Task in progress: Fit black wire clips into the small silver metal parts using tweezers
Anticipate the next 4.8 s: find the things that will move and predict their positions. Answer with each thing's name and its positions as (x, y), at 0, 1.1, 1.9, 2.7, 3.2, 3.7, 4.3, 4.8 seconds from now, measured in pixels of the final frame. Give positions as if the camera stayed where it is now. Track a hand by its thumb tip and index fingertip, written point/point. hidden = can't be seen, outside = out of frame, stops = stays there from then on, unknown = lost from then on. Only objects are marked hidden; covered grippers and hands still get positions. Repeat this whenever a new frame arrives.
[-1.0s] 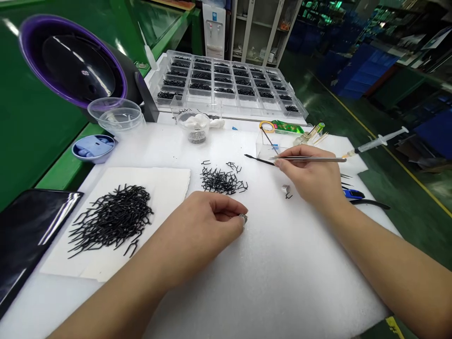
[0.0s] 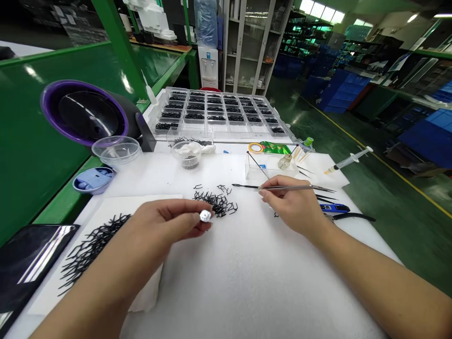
steel tweezers: (286, 187) (353, 180) (303, 183) (288, 204) (396, 173) hidden hidden hidden
small silver metal part: (274, 208) (274, 208) (290, 188) (260, 210) stops
blue utility knife: (334, 208) (334, 208) (334, 208) (334, 208) (334, 208) (310, 204) (342, 188) (316, 199)
right hand: (263, 190)/(263, 192) (299, 183)/(295, 181) (289, 192)/(286, 194) (282, 207)/(278, 210) (343, 187)/(330, 194) (313, 205)/(310, 198) (331, 187)/(321, 179) (327, 208)/(320, 199)

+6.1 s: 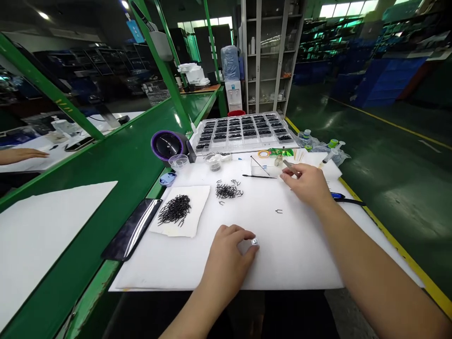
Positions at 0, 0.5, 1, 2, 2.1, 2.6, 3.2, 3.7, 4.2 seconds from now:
steel tweezers: (290, 167) (278, 179) (270, 190) (272, 184) (272, 184) (272, 185) stops
left hand: (255, 247)/(258, 241) (254, 245)/(257, 239) (230, 217)/(235, 211) (228, 192)/(227, 191) (228, 195)/(228, 193) (230, 214)/(228, 209) (181, 212)/(180, 212) (176, 214)/(173, 214) (199, 206)/(197, 197)
right hand: (283, 175)/(283, 175) (276, 187)/(277, 188) (270, 198)/(273, 198) (271, 191)/(271, 187) (271, 190)/(271, 188) (272, 191)/(273, 191) (271, 193)/(274, 195) stops

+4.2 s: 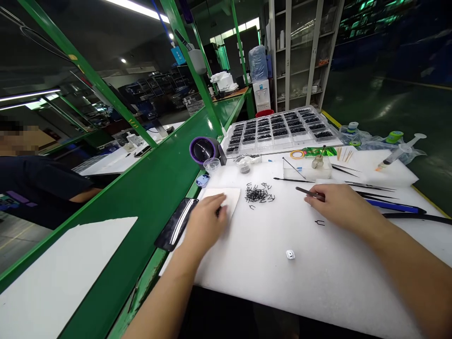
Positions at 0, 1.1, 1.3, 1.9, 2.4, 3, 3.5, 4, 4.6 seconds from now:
bunch of black wire clips: (258, 195) (252, 192) (252, 195) (262, 210) stops
left hand: (230, 206)/(228, 198) (251, 189)/(251, 185) (256, 198)/(258, 191) (248, 212)/(243, 194) (259, 219)/(255, 202) (255, 199)/(253, 194) (259, 196)/(256, 192) (256, 198)/(252, 197) (280, 207)/(278, 217)
right hand: (308, 198)/(310, 204) (308, 195)/(311, 201) (309, 196)/(311, 200) (309, 196)/(311, 201) (308, 196)/(311, 202) (309, 196)/(312, 201) (309, 195)/(312, 201) (311, 194)/(310, 195) (311, 193)/(310, 194)

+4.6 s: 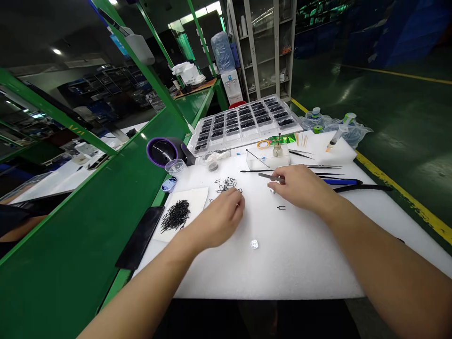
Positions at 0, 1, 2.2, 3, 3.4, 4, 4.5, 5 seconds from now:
steel tweezers: (272, 177) (272, 174) (273, 173) (274, 170) (276, 170) (278, 170) (276, 173) (277, 168)
left hand: (242, 203)/(241, 213) (252, 216)/(260, 220) (249, 217)/(250, 223) unknown

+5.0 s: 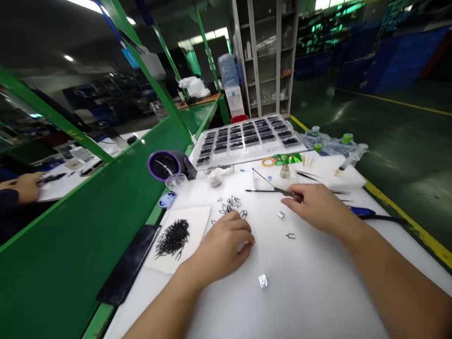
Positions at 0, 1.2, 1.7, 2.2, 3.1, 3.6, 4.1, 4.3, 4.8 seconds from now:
steel tweezers: (288, 193) (284, 209) (287, 225) (294, 236) (294, 236) (294, 237) (301, 233) (296, 236) (283, 241)
small silver metal part: (263, 281) (263, 281) (263, 281) (263, 281) (266, 284) (266, 283) (251, 257) (252, 249) (252, 246)
left hand: (247, 244)/(253, 252) (255, 241)/(261, 245) (251, 246)/(256, 250) (267, 295)/(266, 294) (262, 283)/(267, 293) (262, 281)/(268, 291) (248, 259)/(255, 259) (247, 255)/(252, 253) (251, 251)/(255, 247)
right hand: (284, 201)/(287, 205) (274, 216)/(272, 220) (267, 234)/(261, 235) (272, 246)/(265, 254) (272, 245)/(265, 255) (271, 246)/(264, 254) (272, 241)/(266, 247) (273, 241)/(268, 246) (267, 248)/(259, 247)

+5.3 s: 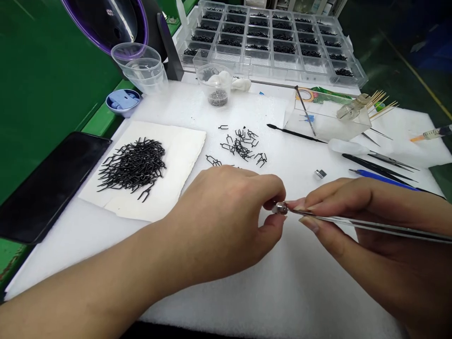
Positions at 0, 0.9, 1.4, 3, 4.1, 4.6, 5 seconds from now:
steel tweezers: (371, 226) (376, 228) (382, 236) outside (381, 220) (372, 155) (356, 175)
small silver metal part: (281, 208) (279, 207) (279, 207) (276, 197) (289, 193) (288, 187) (282, 187)
small silver metal part: (320, 174) (320, 174) (320, 174) (320, 174) (299, 192) (336, 172) (327, 173)
left hand: (276, 211)/(277, 208) (277, 210)/(276, 208) (276, 209)/(276, 208) (274, 200)/(271, 196) (292, 204)/(298, 203) (285, 194)/(287, 190) (280, 194)/(277, 190)
right hand: (308, 227)/(311, 220) (308, 222)/(310, 219) (311, 220)/(307, 220) (396, 159)/(366, 158) (304, 202)/(294, 189) (337, 173)/(336, 172) (341, 199)/(335, 203)

